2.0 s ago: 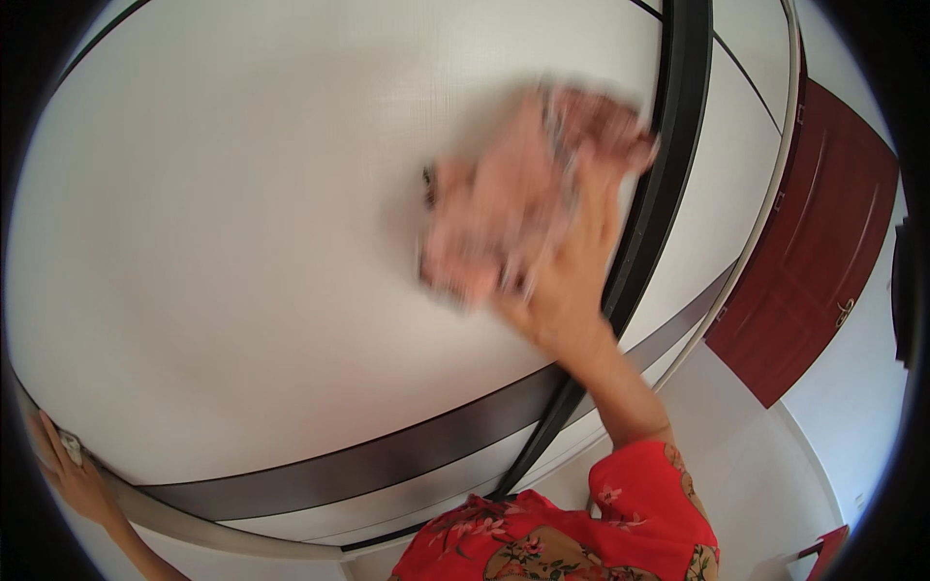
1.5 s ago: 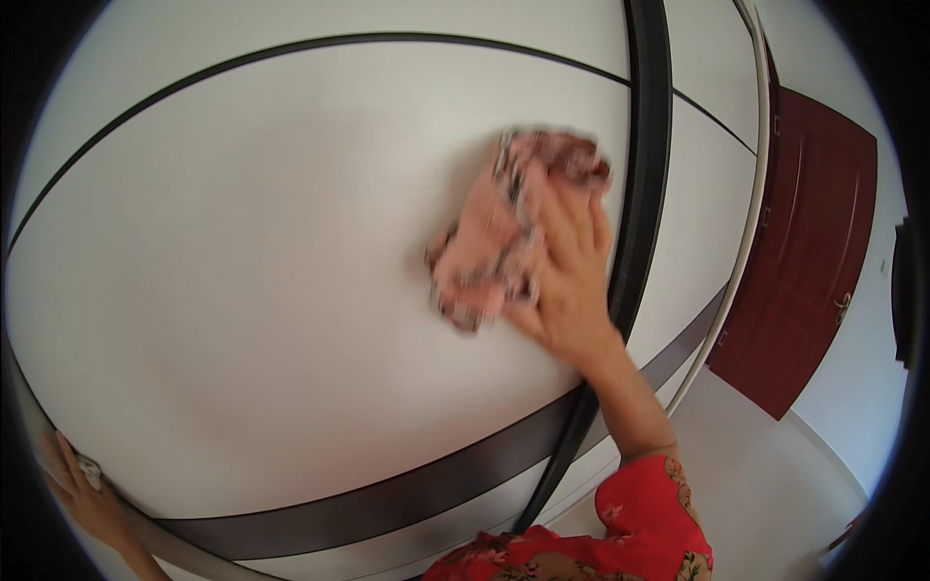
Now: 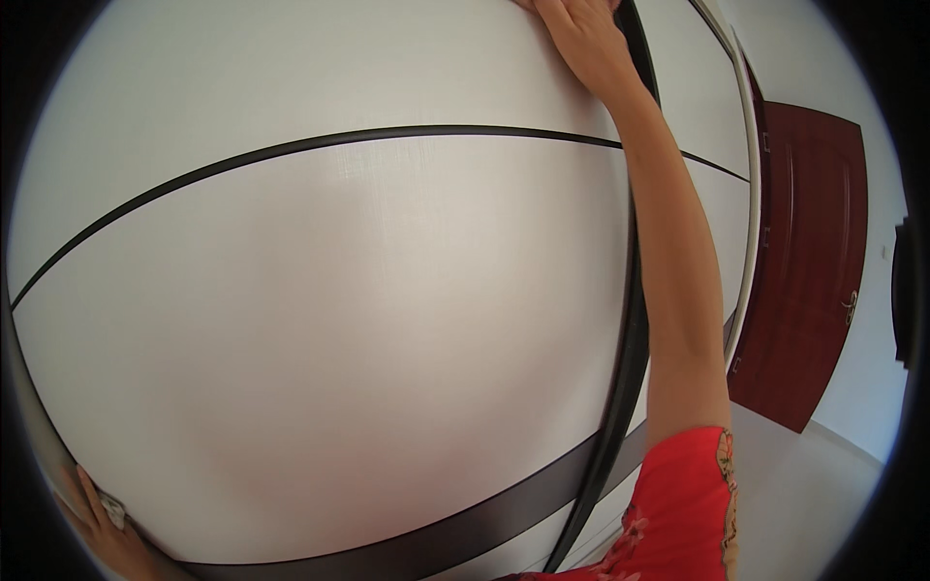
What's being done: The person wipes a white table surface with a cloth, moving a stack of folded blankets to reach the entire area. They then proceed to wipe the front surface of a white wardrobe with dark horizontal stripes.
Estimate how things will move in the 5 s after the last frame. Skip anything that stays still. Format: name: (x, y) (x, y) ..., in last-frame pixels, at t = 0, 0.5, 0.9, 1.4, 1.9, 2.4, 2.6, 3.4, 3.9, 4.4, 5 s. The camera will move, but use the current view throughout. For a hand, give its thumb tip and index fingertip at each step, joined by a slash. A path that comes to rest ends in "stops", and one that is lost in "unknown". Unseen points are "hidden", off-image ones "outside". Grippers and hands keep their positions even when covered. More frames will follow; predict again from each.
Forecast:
pink cloth with striped trim: hidden (587, 317) (557, 460) (463, 81) (469, 288) (471, 422) (487, 496) (344, 267) (459, 516) (430, 278) (496, 287)
small crumpled white rag: (113, 508) (112, 510) (110, 511) (109, 513) (117, 506) (112, 508) (114, 507) (107, 506) (108, 504) (106, 502) (97, 497)
right hand: outside (557, 370)/(564, 325) (540, 484)/(544, 465) (475, 133)/(466, 82) outside (455, 467)/(455, 420) (476, 512)/(486, 501) (386, 329)/(381, 278) (455, 533)/(453, 527) (439, 340)/(455, 282) (511, 329)/(535, 264)

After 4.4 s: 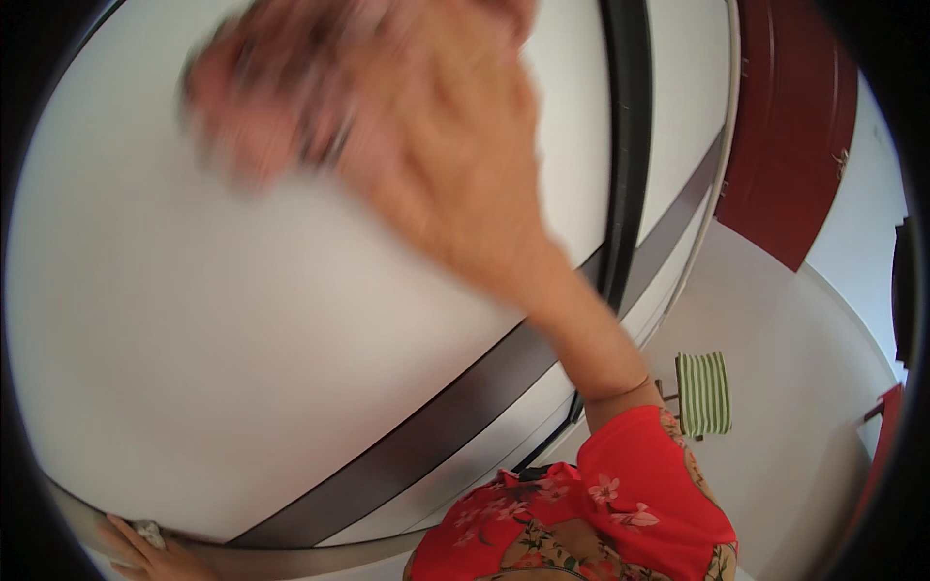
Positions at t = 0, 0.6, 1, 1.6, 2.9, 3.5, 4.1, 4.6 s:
pink cloth with striped trim: (312, 76) (418, 68) (582, 227) (430, 360) (539, 334) (273, 489) (261, 502) (542, 181)
left hand: (144, 542)/(108, 514) (145, 534)/(105, 519) (139, 527)/(107, 518) (137, 520)/(109, 518) (141, 537)/(106, 508) (145, 535)/(106, 497) (140, 523)/(106, 493) (141, 527)/(111, 499)
right hand: (353, 154)/(350, 67) (456, 119)/(467, 31) (544, 265)/(553, 226) (442, 379)/(427, 365) (542, 341)/(543, 339) (317, 504)/(284, 505) (303, 514)/(263, 513) (513, 246)/(534, 173)

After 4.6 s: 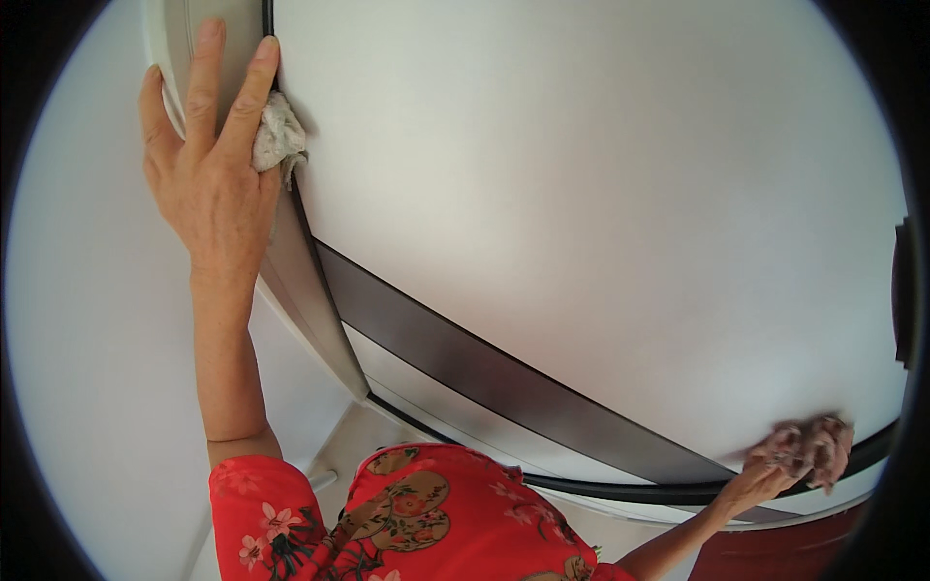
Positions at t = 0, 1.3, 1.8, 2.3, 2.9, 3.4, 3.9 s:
pink cloth with striped trim: (806, 450) (599, 210) (863, 453) (870, 291) (325, 47) (341, 134) outside
small crumpled white rag: (279, 135) (264, 122) (258, 130) (213, 190) (263, 163) (267, 165) (271, 166)
left hand: (257, 115)/(289, 47) (213, 114)/(270, 15) (221, 117)/(263, 36) (187, 161)/(185, 86) (226, 135)/(240, 92) (234, 122)/(245, 55) (235, 132)/(248, 69)
right hand: (766, 445)/(808, 439) (578, 316)/(590, 235) (849, 450)/(862, 433) (775, 381)/(852, 317) (297, 166)/(286, 96) (339, 227)/(308, 182) outside

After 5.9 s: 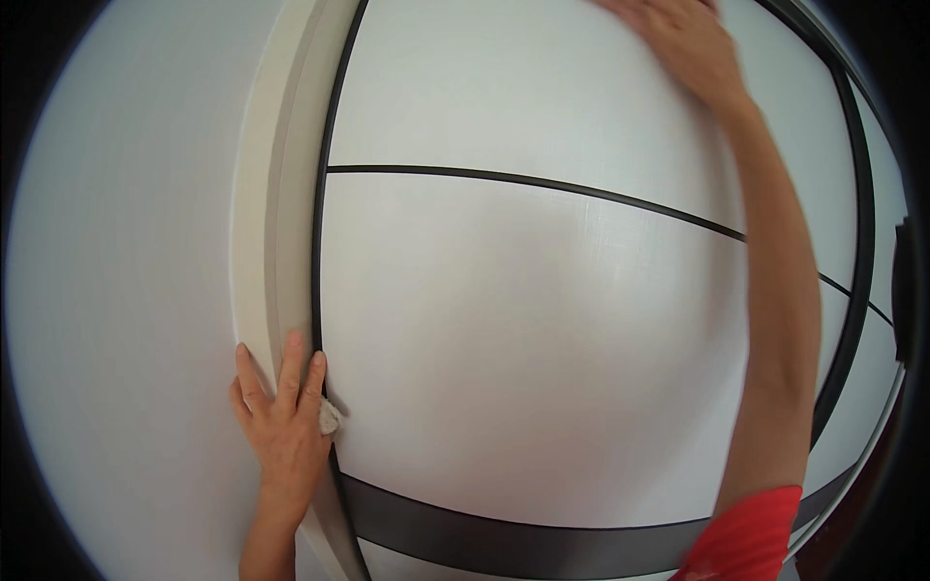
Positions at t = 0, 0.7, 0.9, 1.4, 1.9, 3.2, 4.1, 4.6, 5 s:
pink cloth with striped trim: hidden outside (680, 5) (613, 67) (863, 236) (777, 199) (386, 99) (807, 188) (810, 225)
small crumpled white rag: (330, 417) (341, 419) (353, 418) (332, 418) (340, 418) (331, 423) stops
left hand: (313, 403)/(317, 359) (313, 403)/(320, 359) (319, 402)/(325, 366) (304, 405)/(318, 356) (302, 406)/(318, 356) (294, 404)/(313, 358) (303, 406)/(321, 355) (295, 409)/(317, 353) (291, 408)/(313, 355)
right hand: (589, 3)/outside outside outside (619, 100)/(624, 59) (840, 247)/(847, 228) (767, 253)/(775, 224) (401, 145)/(400, 140) (799, 214)/(794, 192) (780, 256)/(796, 227)

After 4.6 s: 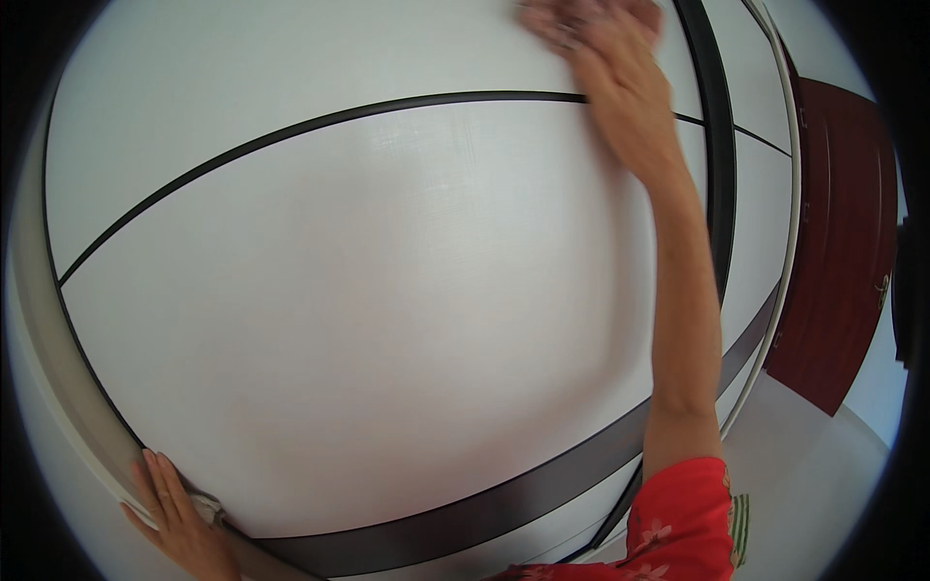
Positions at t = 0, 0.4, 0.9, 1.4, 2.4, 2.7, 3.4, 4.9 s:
pink cloth with striped trim: (584, 20) (601, 58) (62, 293) (488, 108) (100, 325) (136, 395) (683, 248) (192, 370)
right hand: (580, 52)/(567, 31) (565, 109)/(581, 68) (102, 330)/(95, 306) (503, 172)/(497, 112) (147, 343)/(113, 308) (171, 421)/(142, 390) (654, 271)/(661, 238) (251, 376)/(207, 340)

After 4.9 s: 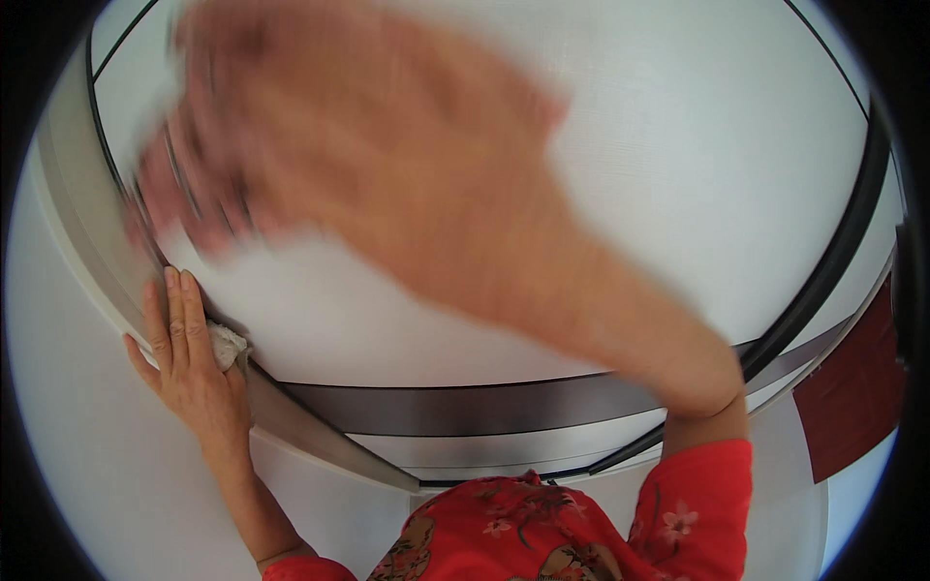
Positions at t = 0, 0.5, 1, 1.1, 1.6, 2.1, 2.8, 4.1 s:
pink cloth with striped trim: (254, 131) (516, 323) (638, 219) (669, 189) (579, 295) (719, 292) (829, 288) outside
small crumpled white rag: (227, 346) (230, 340) (222, 340) (224, 342) (221, 336) (210, 334) (218, 333) (266, 303)
left hand: (205, 337)/(190, 270) (194, 332)/(188, 265) (192, 334)/(187, 265) (191, 333)/(188, 267) (194, 329)/(186, 264) (189, 328)/(181, 267) (193, 317)/(188, 264) (224, 302)/(218, 231)
right hand: (353, 148)/(294, 88) (556, 348)/(528, 330) (683, 20)/outside (665, 238)/(680, 192) (614, 333)/(602, 323) (782, 130)/(794, 75) (782, 305)/(797, 284) (456, 23)/outside

